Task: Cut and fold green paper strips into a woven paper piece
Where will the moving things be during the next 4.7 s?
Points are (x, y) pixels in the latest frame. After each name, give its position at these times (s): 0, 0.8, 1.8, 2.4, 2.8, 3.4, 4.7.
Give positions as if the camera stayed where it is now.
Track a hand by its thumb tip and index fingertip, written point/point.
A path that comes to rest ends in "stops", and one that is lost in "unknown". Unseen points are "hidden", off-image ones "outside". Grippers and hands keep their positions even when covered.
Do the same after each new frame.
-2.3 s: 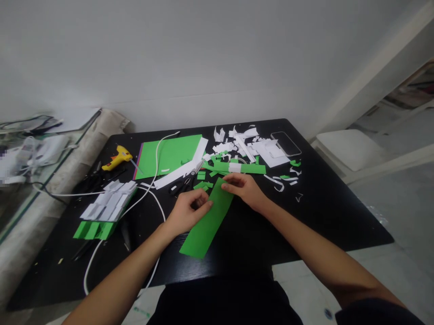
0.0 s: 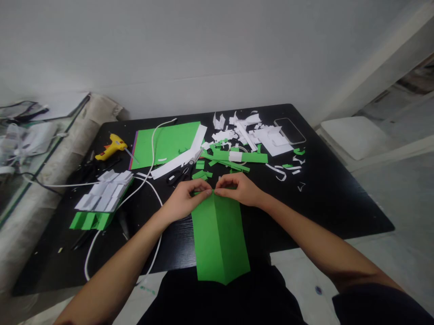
green paper strip: (220, 237) (220, 237) (224, 227) (236, 233) (227, 225) (207, 183) (233, 171)
left hand: (212, 191)/(212, 194) (211, 191)/(211, 194) (209, 184)/(207, 187) (213, 192)/(211, 185) (213, 194)/(209, 198) (177, 168)/(177, 173) (198, 192)/(196, 195)
right hand: (213, 193)/(216, 193) (214, 193)/(216, 194) (215, 184)/(223, 182) (216, 200)/(224, 203) (215, 201)/(219, 205) (234, 168)/(237, 173) (249, 146)/(254, 151)

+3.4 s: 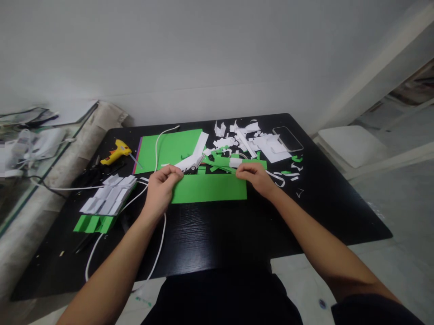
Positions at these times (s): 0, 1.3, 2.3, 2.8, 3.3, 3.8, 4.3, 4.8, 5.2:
green paper strip: (209, 188) (234, 177) (212, 229) (211, 219) (214, 212) (223, 227) (219, 238) (223, 241) (221, 242)
left hand: (181, 173)/(180, 178) (200, 197)/(198, 199) (222, 203)/(215, 208) (218, 198)/(210, 200) (218, 198)/(216, 192) (211, 188)/(206, 181) (213, 198)/(213, 198) (214, 198)/(213, 203) (214, 199)/(213, 203)
right hand: (234, 174)/(238, 179) (249, 153)/(254, 158) (222, 187)/(221, 187) (223, 178)/(221, 171) (222, 182)/(224, 174) (222, 195)/(219, 185) (215, 201)/(215, 199) (216, 202)/(216, 200) (216, 202)/(218, 201)

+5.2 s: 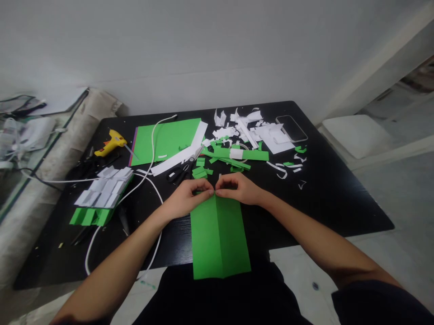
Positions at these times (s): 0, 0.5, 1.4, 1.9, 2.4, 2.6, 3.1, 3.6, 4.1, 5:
green paper strip: (220, 235) (221, 233) (219, 231) (211, 203) (212, 209) (211, 208) (212, 198) (212, 194) (212, 188) (212, 179)
left hand: (213, 191)/(212, 196) (213, 187)/(212, 192) (208, 179)/(207, 183) (200, 171)/(188, 183) (195, 169)/(184, 184) (194, 169)/(183, 183) (190, 164)/(185, 176) (191, 167)/(192, 179) (189, 162)/(191, 175) (192, 169)/(195, 180)
right hand: (215, 195)/(217, 194) (213, 189)/(216, 190) (215, 181)/(216, 181) (225, 164)/(224, 172) (223, 165)/(235, 181) (224, 164)/(236, 181) (216, 175)/(219, 184) (219, 170)/(226, 183) (216, 176)/(218, 181) (220, 172)/(228, 182)

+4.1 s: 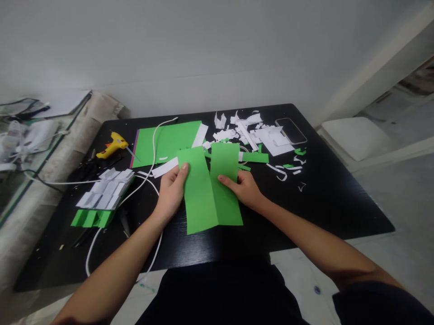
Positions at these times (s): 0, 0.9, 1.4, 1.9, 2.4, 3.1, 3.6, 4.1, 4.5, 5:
green paper strip: (212, 190) (213, 180) (211, 177) (215, 175) (226, 170) (228, 169) (231, 165) (229, 164) (229, 162) (225, 162)
left hand: (189, 164)/(191, 177) (193, 171)/(195, 182) (191, 167)/(189, 182) (191, 168)/(195, 171) (188, 166)/(189, 174) (191, 168)/(191, 166) (188, 165)/(184, 165) (185, 164)/(182, 167) unknown
right hand: (217, 178)/(219, 182) (221, 174)/(228, 184) (218, 179)/(225, 187) (218, 177)/(229, 192) (219, 176)/(229, 190) (215, 181)/(223, 194) (217, 178)/(227, 194) (213, 195)/(216, 188) (215, 193)/(219, 183) (218, 183)/(221, 176)

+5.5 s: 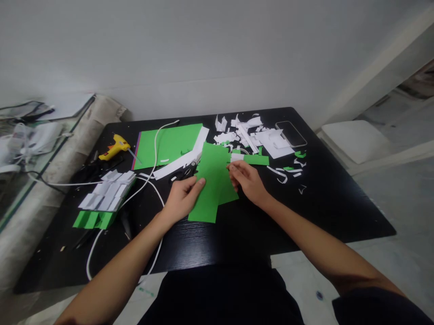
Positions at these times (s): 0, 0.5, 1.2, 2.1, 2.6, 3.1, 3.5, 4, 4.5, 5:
green paper strip: (210, 183) (211, 206) (202, 212) (201, 227) (200, 227) (200, 227) (198, 228) (196, 226) stops
left hand: (205, 180)/(195, 196) (206, 180)/(212, 190) (220, 195)/(212, 195) (218, 189)/(212, 196) (216, 190)/(214, 198) stops
right hand: (228, 167)/(229, 171) (217, 183)/(225, 186) (223, 175)/(222, 179) (215, 197)/(214, 187) (215, 197)/(214, 189) (215, 197)/(215, 189) stops

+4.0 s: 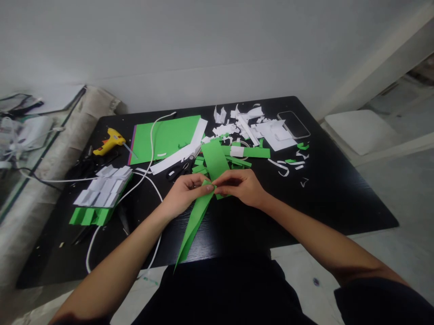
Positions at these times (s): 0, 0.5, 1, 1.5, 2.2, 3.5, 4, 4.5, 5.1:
green paper strip: (194, 221) (194, 221) (193, 222) (193, 222) (193, 225) (201, 207) (212, 164) (212, 185) (231, 221)
left hand: (215, 187)/(211, 192) (215, 188)/(210, 192) (215, 187)/(211, 192) (215, 187)/(211, 192) (216, 186)/(211, 192) (215, 185)/(210, 193) (199, 175)/(195, 179) (187, 169)/(183, 173) (217, 195)/(207, 200)
right hand: (213, 194)/(213, 185) (213, 195)/(214, 186) (213, 194)/(214, 187) (213, 194)/(214, 187) (212, 190)/(219, 191) (218, 176)/(223, 179) (244, 151)/(245, 157) (235, 158)/(227, 164) (211, 192)/(215, 187)

